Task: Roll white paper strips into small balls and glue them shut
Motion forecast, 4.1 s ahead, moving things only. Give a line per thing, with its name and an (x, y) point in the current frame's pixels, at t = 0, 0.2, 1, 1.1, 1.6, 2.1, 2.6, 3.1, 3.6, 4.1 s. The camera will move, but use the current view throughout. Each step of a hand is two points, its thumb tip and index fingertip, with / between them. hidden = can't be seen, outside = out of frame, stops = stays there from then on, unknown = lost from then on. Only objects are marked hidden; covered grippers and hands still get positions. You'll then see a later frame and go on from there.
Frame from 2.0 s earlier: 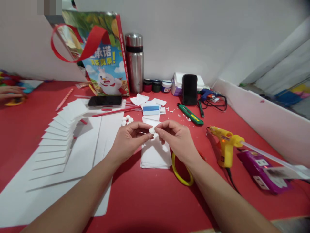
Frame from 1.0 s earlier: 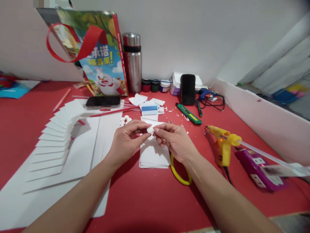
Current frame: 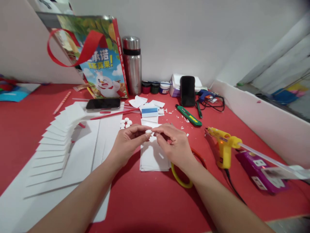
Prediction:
left hand: (152, 134)/(151, 130) (152, 135)/(152, 131) (149, 136)/(148, 135) (149, 136)/(148, 135) (148, 136)/(147, 136) (148, 136)/(148, 134) (150, 135)/(148, 129) stops

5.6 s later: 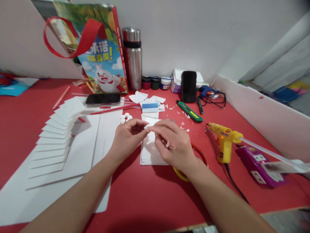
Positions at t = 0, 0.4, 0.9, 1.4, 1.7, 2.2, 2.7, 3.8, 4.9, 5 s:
small rolled white paper ball: (147, 127) (150, 127) (151, 127) (151, 127) (150, 129) (149, 125) (151, 127) (153, 132) (149, 126) (149, 125)
left hand: (151, 130)/(148, 126) (153, 131)/(151, 124) (152, 130)/(151, 124) (153, 129)/(152, 124) (154, 131)/(152, 127) (151, 130)/(148, 124) (154, 132)/(150, 126) (157, 138)/(152, 136) (152, 130)/(150, 121) (151, 128)/(150, 122)
right hand: (158, 134)/(149, 130) (160, 122)/(163, 127) (166, 118)/(165, 123) (161, 128)/(151, 126) (161, 131)/(151, 132) (160, 130)/(156, 126) (158, 122)/(157, 126) (154, 127)/(158, 133) (158, 127)/(157, 123) (154, 129)/(152, 126)

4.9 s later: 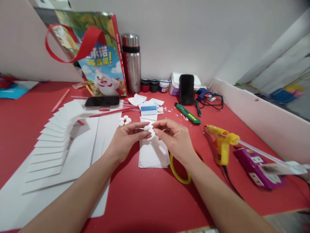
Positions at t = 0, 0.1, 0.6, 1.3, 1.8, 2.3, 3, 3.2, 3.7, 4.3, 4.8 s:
small rolled white paper ball: (147, 128) (147, 127) (148, 132) (150, 130) (151, 132) (151, 132) (155, 135) (155, 135) (153, 134) (152, 132) (152, 132)
scissors with yellow and red handles: (182, 157) (182, 157) (182, 157) (182, 157) (181, 153) (197, 152) (179, 162) (178, 161) (178, 161) (190, 152) (176, 156)
left hand: (151, 133)/(149, 124) (149, 130)/(148, 124) (152, 134)/(149, 130) (151, 131)/(149, 130) (151, 132)/(150, 132) (153, 135)/(149, 130) (155, 140)/(154, 133) (155, 141)/(154, 134) (156, 141)/(154, 136) (152, 135)/(153, 127) (150, 135)/(150, 129)
right hand: (156, 129)/(155, 126) (153, 131)/(151, 128) (153, 132)/(151, 132) (157, 126)/(157, 132) (184, 158)/(185, 151) (186, 154)/(192, 142) (166, 164)/(175, 148) (165, 163)/(174, 147) (165, 162)/(174, 147) (174, 155)/(181, 143) (156, 169)/(170, 146)

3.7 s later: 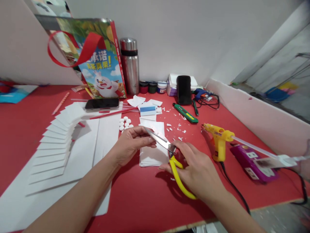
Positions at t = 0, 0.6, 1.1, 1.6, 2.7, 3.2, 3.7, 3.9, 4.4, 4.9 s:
scissors with yellow and red handles: (177, 158) (188, 149) (175, 154) (172, 154) (172, 156) (172, 158) (193, 145) (187, 148) (182, 152) (185, 146)
left hand: (155, 140)/(154, 135) (151, 134)/(153, 127) (150, 134)/(150, 129) (151, 134)/(150, 131) (153, 136)/(151, 133) (154, 137)/(153, 136) (154, 138)/(155, 130) (151, 134)/(152, 130) (155, 137)/(156, 130) (156, 140)/(157, 131)
right hand: (165, 160)/(173, 146) (173, 153)/(180, 141) (156, 167)/(169, 145) (153, 166)/(167, 145) (156, 159)/(166, 146) (160, 158)/(168, 149) (179, 141)/(181, 141) (174, 146)/(181, 141) (168, 151)/(177, 141) (178, 146)/(184, 135)

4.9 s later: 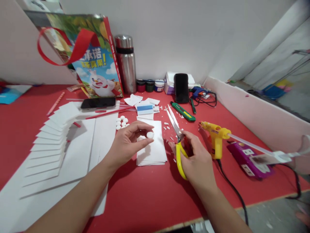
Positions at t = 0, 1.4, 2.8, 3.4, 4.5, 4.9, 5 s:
small rolled white paper ball: (150, 135) (148, 128) (147, 130) (148, 129) (128, 126) (128, 132) (127, 131)
left hand: (153, 139)/(153, 130) (149, 131)/(151, 127) (147, 131)/(148, 129) (150, 132)/(151, 126) (131, 118)/(129, 122) (130, 132)/(130, 134) (129, 131)/(131, 132)
right hand: (174, 144)/(181, 133) (148, 129)/(150, 128) (148, 129)/(150, 130) (150, 128)/(152, 130) (164, 119)/(162, 123) stops

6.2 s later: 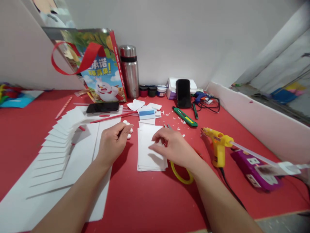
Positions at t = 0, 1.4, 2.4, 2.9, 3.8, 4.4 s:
white rectangular paper sheet: (152, 148) (152, 149) (152, 135) (160, 130) (163, 162) (159, 154)
left hand: (131, 127)/(129, 135) (139, 133)/(138, 138) (145, 136)/(140, 115) (134, 123)/(147, 126) (153, 146)/(151, 150) (143, 136)/(144, 135)
right hand: (152, 145)/(155, 143) (152, 148)/(155, 153) (169, 125)/(164, 124) (167, 125)/(164, 130) (152, 146)/(157, 145) (155, 138)/(153, 129)

